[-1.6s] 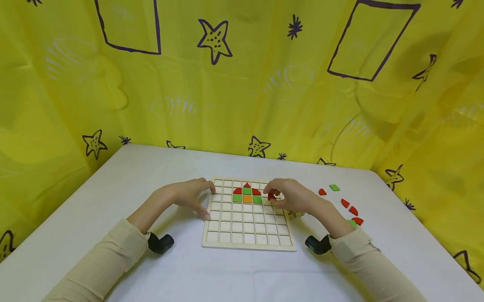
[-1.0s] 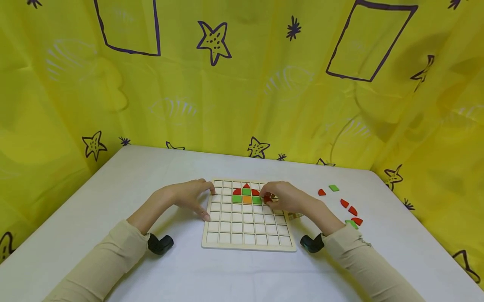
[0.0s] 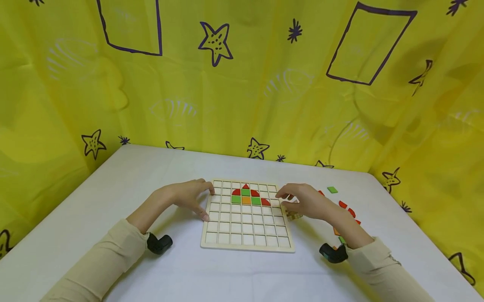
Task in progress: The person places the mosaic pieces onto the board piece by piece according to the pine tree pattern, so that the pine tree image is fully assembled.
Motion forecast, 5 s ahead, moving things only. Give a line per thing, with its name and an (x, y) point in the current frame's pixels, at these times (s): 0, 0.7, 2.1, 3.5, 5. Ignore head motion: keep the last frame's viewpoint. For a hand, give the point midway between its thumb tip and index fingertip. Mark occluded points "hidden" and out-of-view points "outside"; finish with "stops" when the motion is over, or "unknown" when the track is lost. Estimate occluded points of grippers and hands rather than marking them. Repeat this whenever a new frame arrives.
red quarter-circle mosaic piece: hidden (310, 214) (311, 213) (285, 197) (248, 197)
right hand: (283, 203) (310, 210) (317, 217) (290, 201) (253, 201)

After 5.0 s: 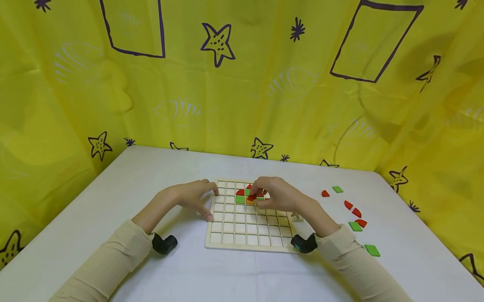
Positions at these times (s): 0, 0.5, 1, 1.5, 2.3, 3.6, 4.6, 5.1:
red quarter-circle mosaic piece: (252, 197) (241, 199) (232, 199) stops
right hand: (257, 201) (245, 202) (237, 201) (234, 202) (241, 203) (299, 209) (341, 210) (355, 222)

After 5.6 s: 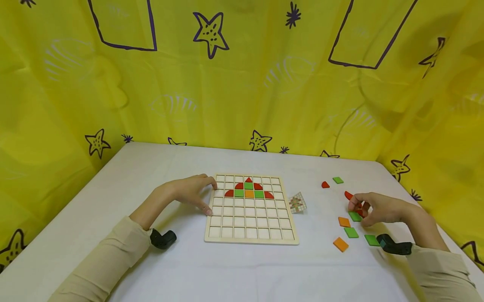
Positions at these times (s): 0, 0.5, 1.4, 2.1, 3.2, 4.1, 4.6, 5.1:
green square mosaic piece: (355, 216) (354, 215) (342, 208) (323, 195) (281, 194) (257, 201) (252, 202) (250, 203)
right hand: (359, 220) (358, 219) (345, 212) (326, 199) (285, 196) (259, 205) (256, 206) (255, 206)

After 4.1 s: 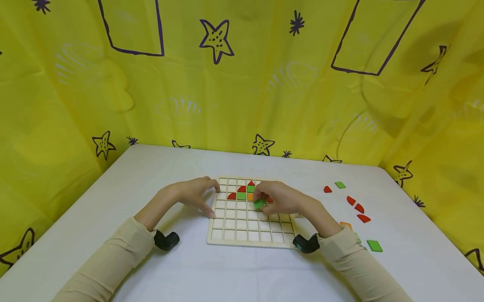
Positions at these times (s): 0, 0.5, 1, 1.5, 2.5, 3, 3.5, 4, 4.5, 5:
right hand: (262, 208) (258, 209) (257, 209) (272, 211) (309, 219) (323, 221) (335, 225) (347, 224) (357, 224) (365, 224)

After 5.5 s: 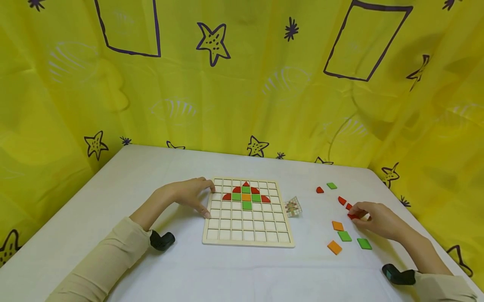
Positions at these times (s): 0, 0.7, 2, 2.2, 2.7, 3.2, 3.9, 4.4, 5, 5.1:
red quarter-circle mosaic piece: (353, 216) (351, 216) (325, 206) (318, 203) (300, 202) (283, 202) (265, 206) (258, 205) stops
right hand: (355, 221) (352, 222) (327, 211) (320, 210) (302, 207) (285, 208) (266, 211) stops

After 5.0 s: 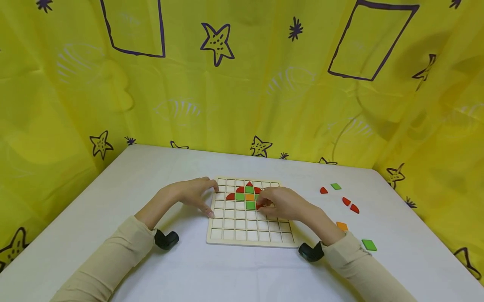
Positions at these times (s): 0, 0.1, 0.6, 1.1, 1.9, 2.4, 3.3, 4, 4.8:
red quarter-circle mosaic piece: (324, 190) (324, 190) (324, 190) (324, 190) (324, 190) (324, 190) (324, 190) (322, 196) (314, 192)
right hand: (264, 211) (266, 211) (290, 210) (311, 209) (334, 207) (331, 201) (325, 193) (327, 199) (319, 196)

